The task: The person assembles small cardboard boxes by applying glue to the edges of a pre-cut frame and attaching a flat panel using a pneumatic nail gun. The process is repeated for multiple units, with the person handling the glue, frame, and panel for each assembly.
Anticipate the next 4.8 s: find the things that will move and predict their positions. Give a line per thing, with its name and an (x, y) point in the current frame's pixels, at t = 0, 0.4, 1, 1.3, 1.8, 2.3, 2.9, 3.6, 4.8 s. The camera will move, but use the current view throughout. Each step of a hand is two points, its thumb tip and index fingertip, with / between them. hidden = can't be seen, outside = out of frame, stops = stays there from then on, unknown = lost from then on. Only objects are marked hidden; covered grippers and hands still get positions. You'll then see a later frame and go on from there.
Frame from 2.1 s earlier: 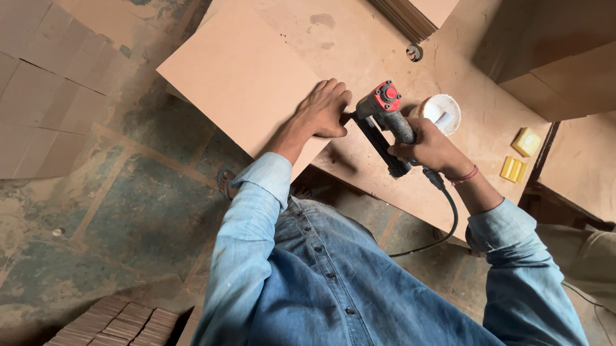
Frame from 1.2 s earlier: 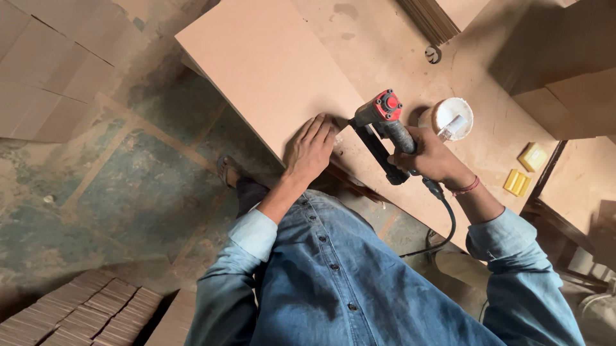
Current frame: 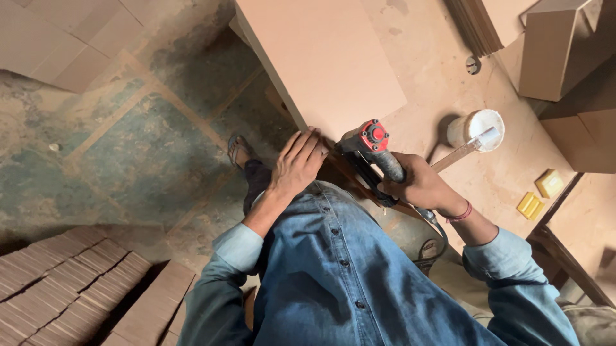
grey and red pneumatic nail gun: (372, 157) (380, 154) (437, 155) (434, 168) (471, 153) (464, 112) (464, 112) (443, 127) (419, 158)
shallow brown box with flat panel: (320, 53) (320, 54) (291, 117) (307, 132) (341, 59) (348, 43) (349, 42) (355, 42) (359, 51)
left hand: (324, 152)/(320, 139) (330, 158)/(322, 134) (211, 70)/(196, 34) (285, 59)/(255, 35) (396, 49)/(387, 8) (400, 117)/(406, 98) (402, 114)/(410, 97) (376, 134)/(383, 113) (354, 162)/(359, 140)
right hand: (383, 189)/(372, 164) (391, 187)/(383, 168) (422, 186)/(425, 173) (418, 192)/(423, 176) (452, 178)/(455, 162) (460, 145)/(460, 138) (459, 143)/(459, 135) (444, 160)/(443, 150) (415, 190)/(415, 175)

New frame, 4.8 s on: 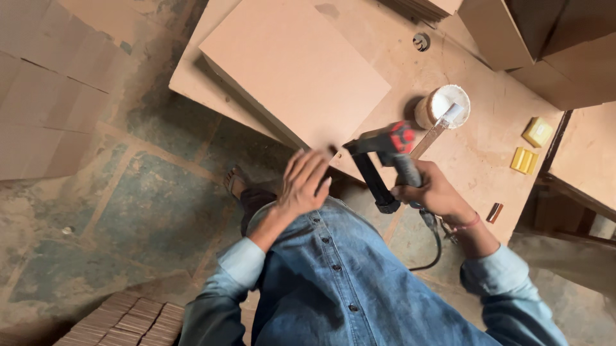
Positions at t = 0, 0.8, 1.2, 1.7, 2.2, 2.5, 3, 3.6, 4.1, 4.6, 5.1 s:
grey and red pneumatic nail gun: (391, 159) (427, 201) (421, 201) (418, 199) (417, 200) (418, 199) (417, 198) (416, 195) (418, 195) stops
left hand: (331, 178)/(329, 157) (385, 230)/(371, 232) (376, 228)/(363, 228) (372, 228)/(360, 228) (372, 228)/(360, 228) (372, 228)/(361, 228) (371, 226)/(359, 227) (371, 224)/(359, 224) (383, 225)/(372, 221) (394, 223)/(382, 219) (387, 226)/(376, 221)
right hand: (395, 193)/(392, 177) (440, 204)/(426, 205) (488, 215)/(495, 222) (479, 215)/(494, 223) (486, 217)/(494, 222) (492, 217)/(499, 222) (487, 220)/(493, 220) (489, 218)/(494, 220) (494, 212)/(491, 219) (490, 213)/(494, 219) (491, 214)/(500, 219)

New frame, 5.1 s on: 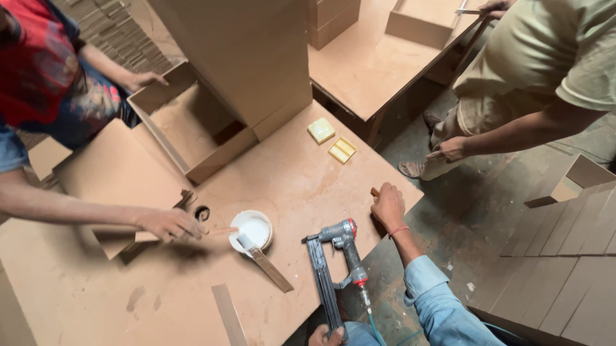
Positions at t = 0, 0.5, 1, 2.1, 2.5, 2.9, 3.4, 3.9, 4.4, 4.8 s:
bunch of copper nail strips: (375, 193) (384, 191) (389, 199) (350, 145) (340, 140) (343, 141) stops
copper nail strip: hidden hidden (380, 198) (380, 198) (380, 198) (380, 198) (381, 197) (375, 196) (366, 155) (347, 141)
left hand: (347, 315)/(343, 317) (341, 328)/(339, 334) stops
right hand: (375, 195)/(383, 188) (377, 192)/(380, 190) (387, 192)/(383, 195) (348, 135)/(349, 140) (341, 136)/(340, 133) (348, 137)/(347, 134) (378, 201)/(387, 200) (377, 198)/(381, 199) (369, 158)/(373, 156) (350, 137)/(349, 136)

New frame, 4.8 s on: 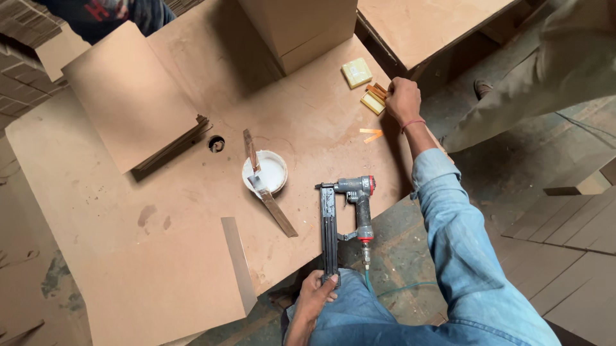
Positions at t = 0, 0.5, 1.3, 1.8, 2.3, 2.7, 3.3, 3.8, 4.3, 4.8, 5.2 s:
grey and red pneumatic nail gun: (346, 211) (346, 212) (346, 213) (344, 216) (344, 215) (341, 218) (338, 223) (339, 223) (340, 220) (340, 211) (338, 209)
copper nail strip: (372, 137) (369, 138) (362, 161) (330, 212) (324, 205) (324, 203) (321, 208) (320, 209) (321, 207) (321, 197) (321, 195)
left hand: (336, 275)/(333, 277) (335, 276)/(332, 277) (339, 277)/(336, 279) (342, 277)/(336, 273) (340, 278)/(331, 271) (340, 278)/(334, 274) (333, 290)/(329, 287) (333, 284)/(332, 288) (331, 275)/(330, 277) (325, 265)/(323, 261) (323, 272)/(322, 273)
right hand: (388, 87)/(387, 85) (377, 136)/(373, 134) (363, 167)/(361, 161) (329, 203)/(326, 199) (324, 189)/(329, 186) (341, 215)/(328, 203) (347, 219)/(323, 204) (347, 218)/(329, 205) (346, 216)/(328, 205) (347, 207)/(329, 196) (349, 207)/(329, 196)

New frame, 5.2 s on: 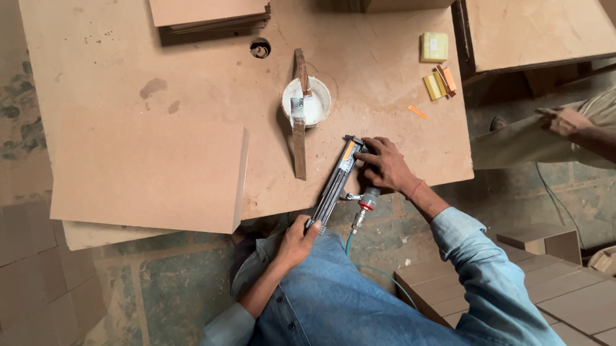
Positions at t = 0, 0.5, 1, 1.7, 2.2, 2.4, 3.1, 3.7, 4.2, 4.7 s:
grey and red pneumatic nail gun: (358, 172) (359, 172) (360, 173) (359, 173) (359, 173) (359, 173) (364, 171) (375, 166) (361, 153) (255, 158)
left hand: (319, 223)/(313, 224) (329, 214)/(320, 209) (325, 229)/(318, 228) (324, 227)/(318, 227) (325, 221)/(319, 221) (326, 219)/(317, 215) (344, 189)/(335, 185) (352, 182)/(342, 182) (280, 204)/(275, 188) (230, 195)/(223, 179)
right hand: (369, 174)/(356, 155) (368, 172)/(356, 155) (369, 172)/(355, 150) (370, 172)/(357, 150) (370, 174)/(355, 155) (370, 175)/(355, 156) (373, 170)/(369, 128) (380, 168)/(376, 166) (360, 167)/(368, 168) (274, 177)/(278, 172)

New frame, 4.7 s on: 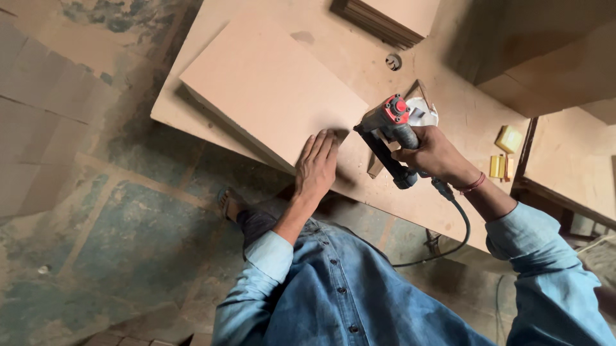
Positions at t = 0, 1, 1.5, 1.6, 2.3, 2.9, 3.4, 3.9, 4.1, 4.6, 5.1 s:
grey and red pneumatic nail gun: (391, 134) (375, 151) (372, 152) (372, 152) (351, 179) (362, 186) (392, 176) (377, 177) (374, 172) (372, 171) (359, 168)
left hand: (331, 154)/(333, 138) (316, 177)/(312, 162) (316, 175)/(313, 162) (317, 176)/(313, 162) (310, 188)/(312, 167) (246, 134)/(225, 94) (263, 160)/(238, 125) (327, 154)/(329, 131) (323, 153)/(330, 133) (321, 152)/(330, 134) (306, 149)/(317, 135)
right hand: (397, 156)/(400, 155) (383, 172)/(392, 169) (382, 172)/(388, 168) (382, 172)/(385, 168) (363, 202)/(365, 190) (366, 207)/(366, 203) (384, 192)/(385, 186) (367, 195)/(368, 186) (364, 190)/(366, 182) (363, 190)/(367, 184) (352, 189)/(353, 179)

